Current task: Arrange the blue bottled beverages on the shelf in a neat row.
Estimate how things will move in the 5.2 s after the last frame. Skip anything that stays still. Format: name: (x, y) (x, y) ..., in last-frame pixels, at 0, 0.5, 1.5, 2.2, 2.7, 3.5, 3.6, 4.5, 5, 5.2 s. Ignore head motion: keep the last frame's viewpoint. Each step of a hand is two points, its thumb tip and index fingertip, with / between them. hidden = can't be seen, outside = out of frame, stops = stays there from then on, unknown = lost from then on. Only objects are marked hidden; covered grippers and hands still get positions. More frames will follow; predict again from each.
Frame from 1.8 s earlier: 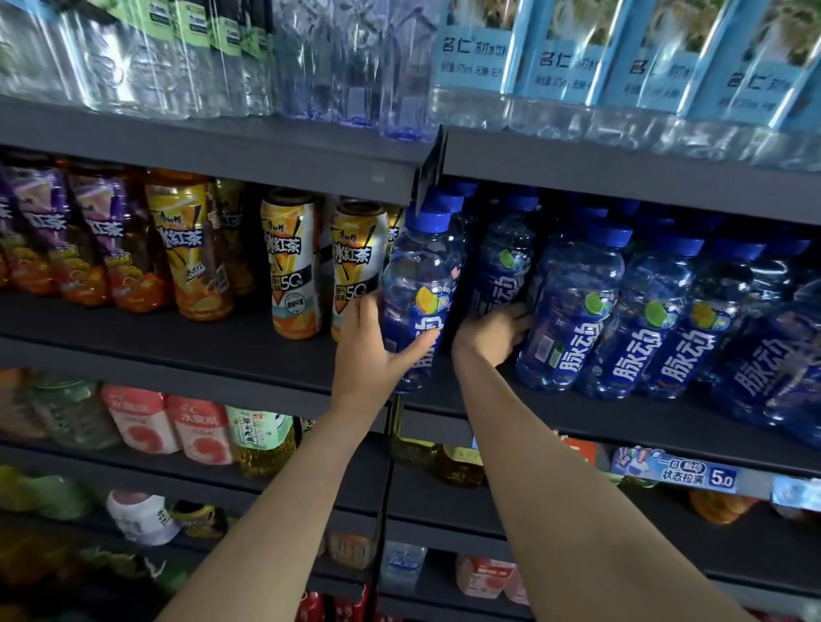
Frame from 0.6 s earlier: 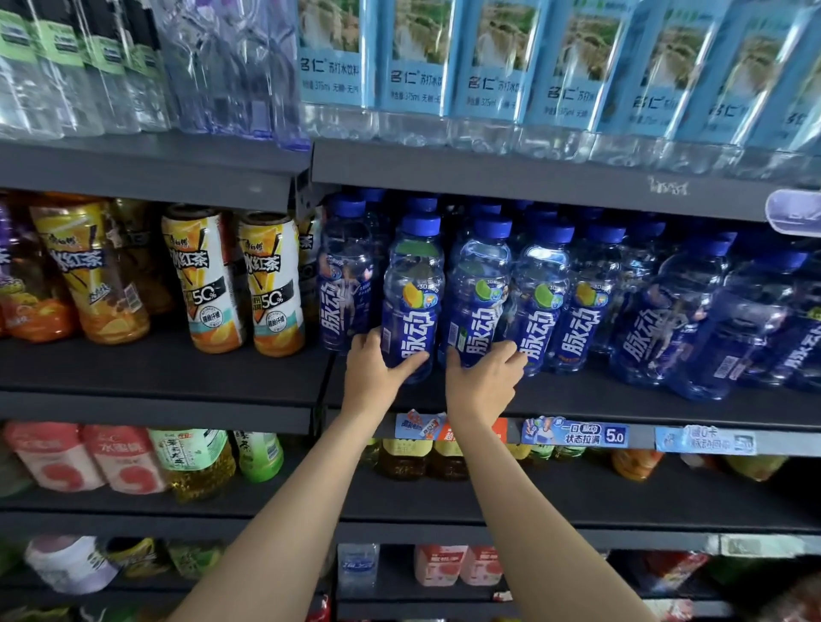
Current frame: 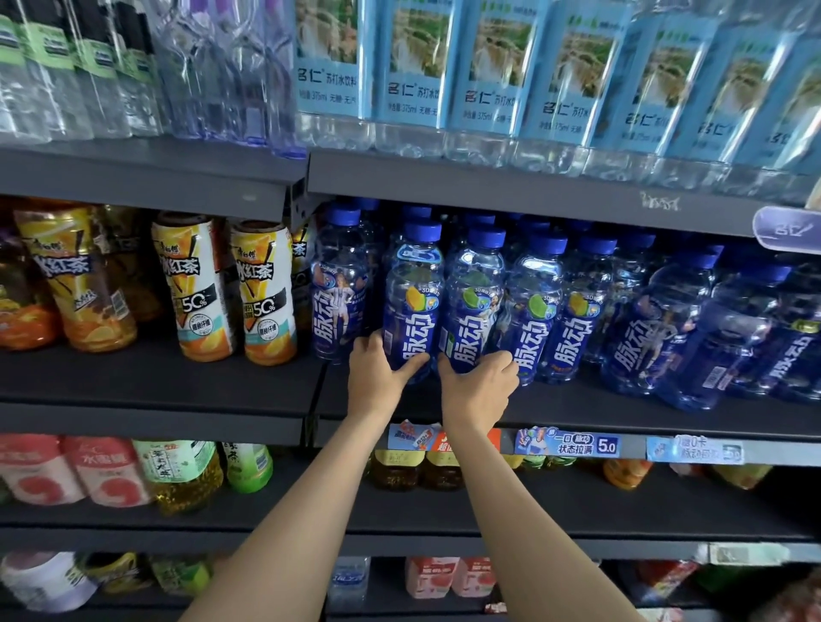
blue bottle with yellow lemon label: (413, 300) (412, 299) (421, 302) (421, 302) (414, 297) (360, 325) (338, 324) (316, 318) stops
blue bottle with green lime label: (410, 221) (410, 221) (410, 221) (410, 221) (410, 221) (410, 221) (410, 221) (403, 269) stops
blue bottle with pink peach label: (340, 285) (332, 279) (249, 305) (260, 305) (342, 294) (356, 284) stops
blue bottle with pink peach label: hidden (362, 216) (363, 257) (349, 268) (355, 211) stops
left hand: (423, 350)/(386, 336) (363, 323)/(315, 294) (299, 353)/(232, 325) (302, 358)/(235, 334) (370, 343)/(304, 322) (384, 367)/(336, 304) (364, 360)/(309, 308) (342, 346)/(286, 312) stops
right hand: (441, 353)/(483, 361) (389, 345)/(404, 334) (341, 290)/(390, 281) (336, 320)/(355, 296) (388, 303)/(445, 253) (322, 338)/(375, 262) (324, 303)/(361, 262) (420, 279)/(445, 221) (410, 293)/(439, 232) (405, 299)/(437, 237)

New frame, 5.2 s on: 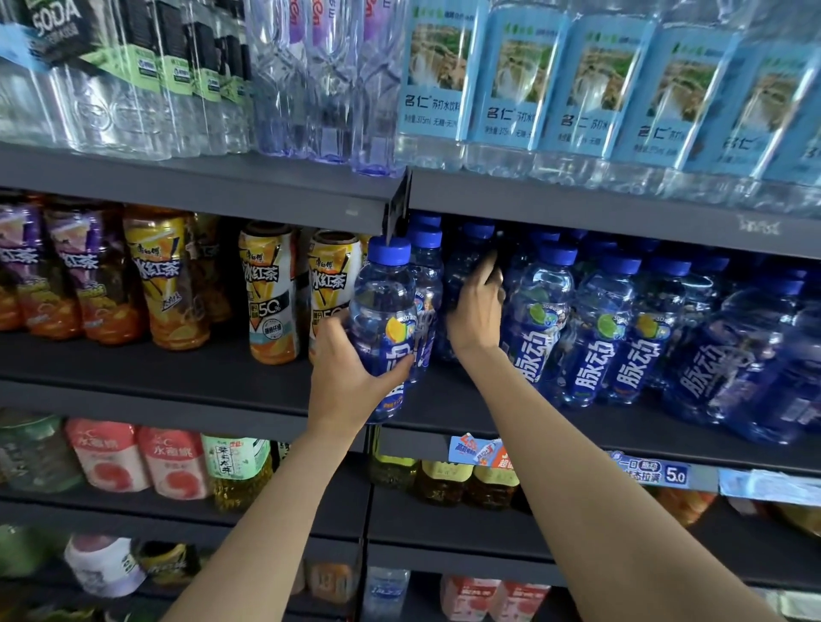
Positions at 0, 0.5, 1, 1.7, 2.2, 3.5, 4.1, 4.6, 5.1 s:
blue bottle with yellow lemon label: (384, 327) (419, 334) (470, 326) (469, 314) stops
blue bottle with green lime label: (467, 285) (472, 293) (473, 244) (473, 244) (473, 244) hidden hidden hidden hidden
blue bottle with pink peach label: (426, 298) (426, 298) (426, 298) (410, 306) (412, 306) stops
blue bottle with yellow lemon label: (647, 332) (647, 332) (647, 332) (647, 332) (647, 332) (653, 329) (647, 345) (592, 357) (576, 349)
left hand: (410, 356)/(356, 325) (446, 362)/(387, 323) (487, 353)/(437, 307) (425, 366)/(377, 345) (430, 370)/(380, 350) (543, 374)/(538, 346) (656, 386)/(598, 357) (626, 370)/(567, 349) (614, 365)/(554, 341)
right hand: (465, 313)/(500, 253) (484, 342)/(482, 295) (458, 382)/(490, 335) (447, 361)/(490, 351) (445, 362)/(485, 355) (618, 354)/(657, 354) (621, 402)/(653, 392) (661, 345)/(678, 313) (641, 298)/(668, 265)

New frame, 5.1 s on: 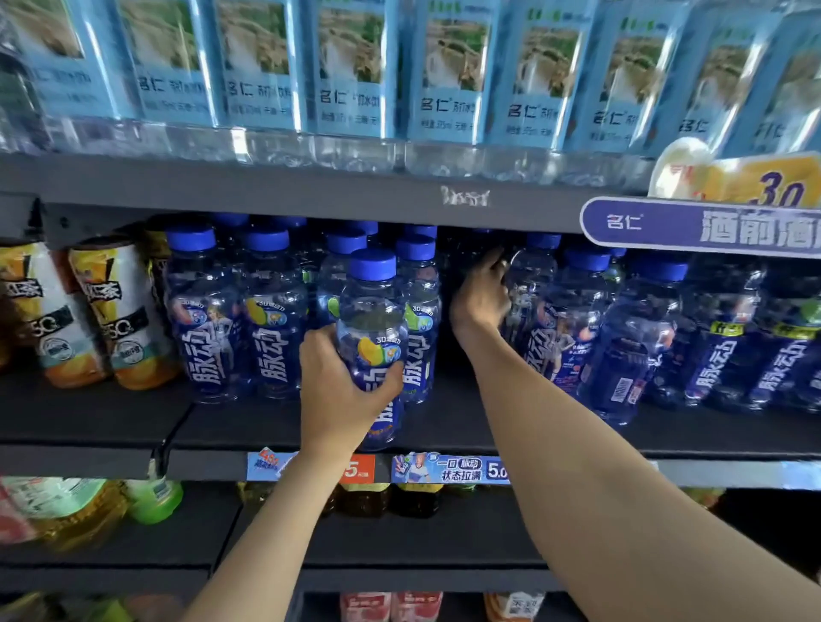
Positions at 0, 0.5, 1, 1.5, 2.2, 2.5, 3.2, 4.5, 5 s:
blue bottle with yellow lemon label: (372, 346) (371, 346) (449, 353) (478, 329) (481, 316) stops
blue bottle with green lime label: (470, 282) (464, 296) (490, 279) (490, 279) hidden hidden hidden hidden hidden
blue bottle with pink peach label: (564, 323) (564, 323) (564, 323) (564, 323) (564, 323) (558, 327) (518, 329) (523, 342) (432, 344)
blue bottle with barcode showing: (631, 341) (631, 341) (631, 341) (631, 341) (631, 341) (627, 341) (640, 339) (646, 329) (658, 335)
blue bottle with green lime label: (530, 285) (530, 285) (530, 285) (530, 285) (530, 285) (530, 285) (530, 285) (530, 285) (528, 306)
left hand: (398, 361)/(354, 338) (398, 362)/(352, 335) (475, 373)/(415, 350) (423, 391)/(388, 365) (460, 373)/(445, 353) (583, 368)/(528, 329) (560, 375)/(489, 357) (556, 412)/(489, 377) (470, 411)/(408, 381)
right hand: (484, 283)/(509, 246) (458, 299)/(500, 254) (469, 415)/(460, 383) (458, 385)/(495, 355) (498, 363)/(522, 337) (607, 360)/(660, 330) (622, 387)/(648, 347) (623, 375)/(667, 358) (516, 308)/(566, 258)

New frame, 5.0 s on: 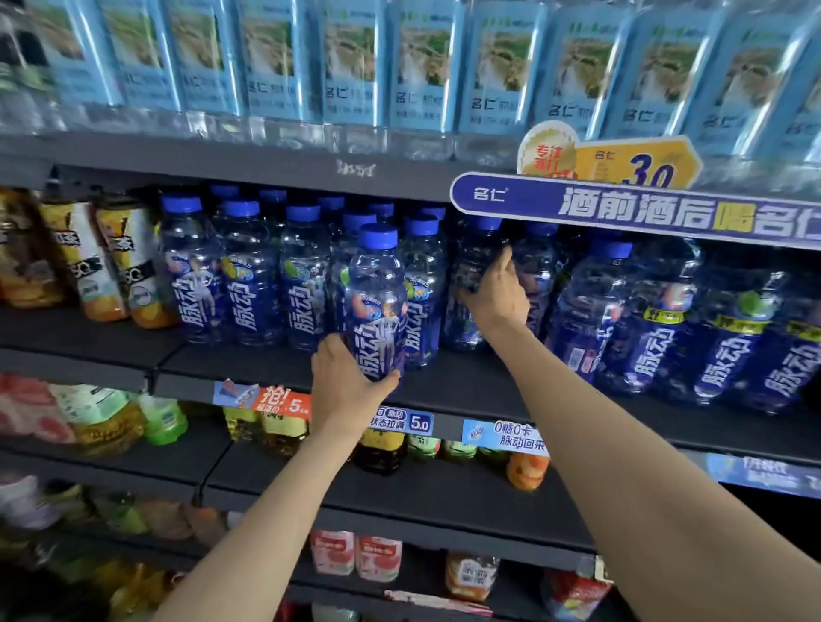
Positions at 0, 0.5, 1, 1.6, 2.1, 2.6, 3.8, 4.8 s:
blue bottle with pink peach label: (376, 308) (377, 309) (357, 310) (330, 307) (324, 300) stops
blue bottle with green lime label: (472, 282) (481, 313) (438, 324) (406, 320) stops
blue bottle with pink peach label: (538, 272) (538, 272) (538, 272) (538, 272) (538, 272) (538, 272) (506, 284) (464, 285)
left hand: (398, 367)/(348, 337) (395, 369)/(345, 337) (380, 370)/(326, 348) (364, 328)/(303, 304) (426, 323)/(378, 258) stops
right hand: (460, 284)/(513, 240) (460, 317)/(517, 263) (412, 327)/(471, 271) (479, 288)/(489, 276) (484, 282)/(517, 243) (469, 313)/(504, 274) (499, 290)/(559, 258) (446, 333)/(490, 330)

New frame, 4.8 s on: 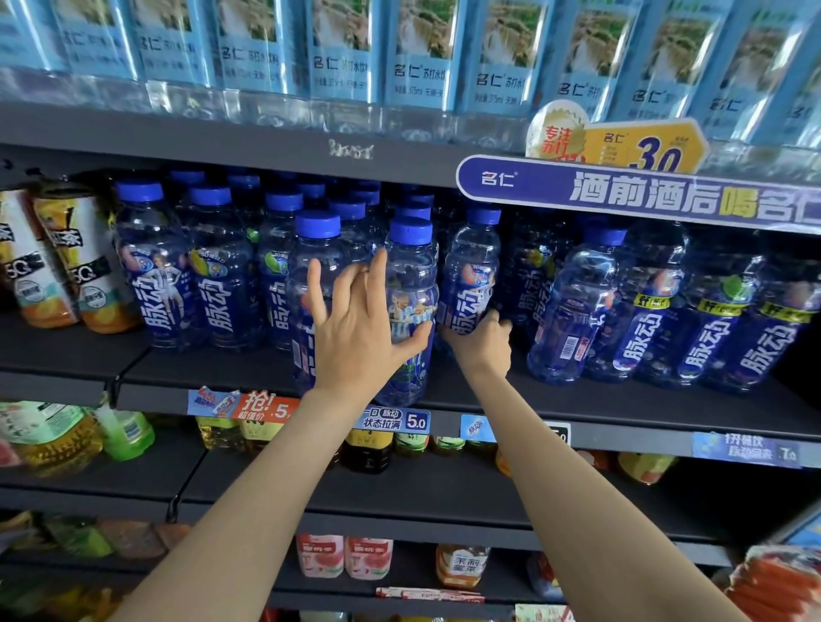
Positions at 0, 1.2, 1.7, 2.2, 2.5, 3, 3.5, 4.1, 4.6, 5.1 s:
blue bottle with pink peach label: (317, 298) (354, 309) (390, 309) (391, 307) (391, 308) (244, 308) (137, 288) (150, 281) (146, 278) (148, 274)
blue bottle with green lime label: (407, 310) (476, 310) (472, 303) (466, 305) (463, 312) (333, 310) (231, 294) (213, 290) (213, 286) (214, 277)
left hand: (422, 314)/(370, 251) (382, 335)/(328, 302) (417, 336)/(355, 291) (417, 338)/(354, 294) (418, 343)/(350, 291) (277, 341)/(192, 294) (160, 324)/(104, 289) (165, 334)/(109, 277) (165, 332)/(98, 285) (166, 327)/(102, 281)
right hand: (439, 326)/(482, 321) (447, 336)/(495, 310) (445, 339)/(496, 308) (437, 352)/(482, 334) (425, 366)/(473, 333) (293, 369)/(366, 321) (187, 345)/(279, 309) (167, 342)/(254, 318) (168, 344)/(253, 315) (171, 333)/(248, 314)

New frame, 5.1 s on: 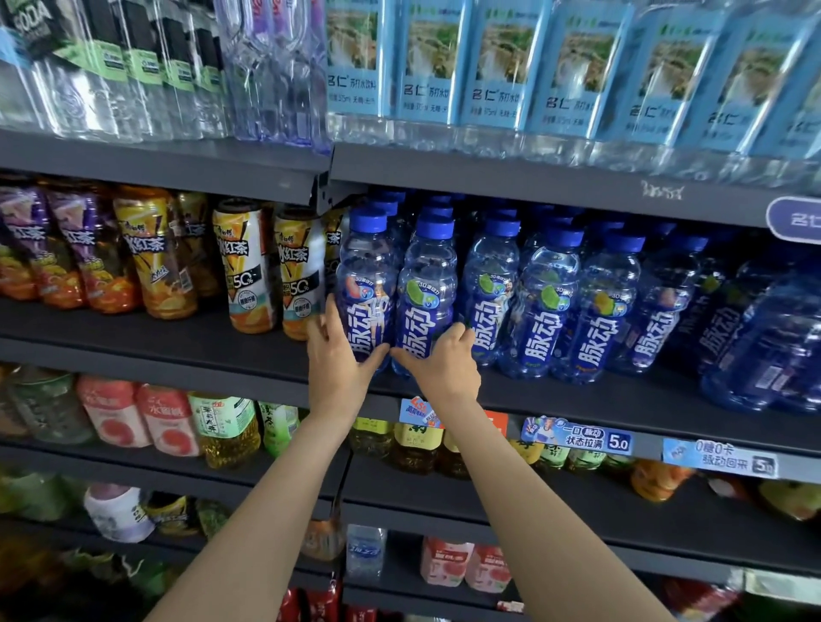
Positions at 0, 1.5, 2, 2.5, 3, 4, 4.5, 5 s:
blue bottle with green lime label: (541, 304) (484, 312) (485, 304) (486, 305) (487, 297) stops
blue bottle with yellow lemon label: (599, 309) (599, 309) (599, 309) (600, 302) (548, 302) (535, 287) stops
blue bottle with green lime label: hidden hidden hidden hidden (600, 283) (600, 283) (594, 278) (574, 317)
left hand: (385, 340)/(331, 295) (435, 342)/(391, 306) (437, 343)/(394, 307) (446, 354)/(426, 319) (492, 357)/(451, 317) (493, 352)/(452, 310) (493, 350)/(451, 315) (490, 357)/(453, 316)
right hand: (391, 346)/(447, 330) (459, 308)/(521, 257) (456, 339)/(520, 282) (519, 317)/(570, 300) (523, 339)/(568, 334) (509, 327)/(550, 315) (561, 317)/(597, 309) (538, 357)/(578, 344)

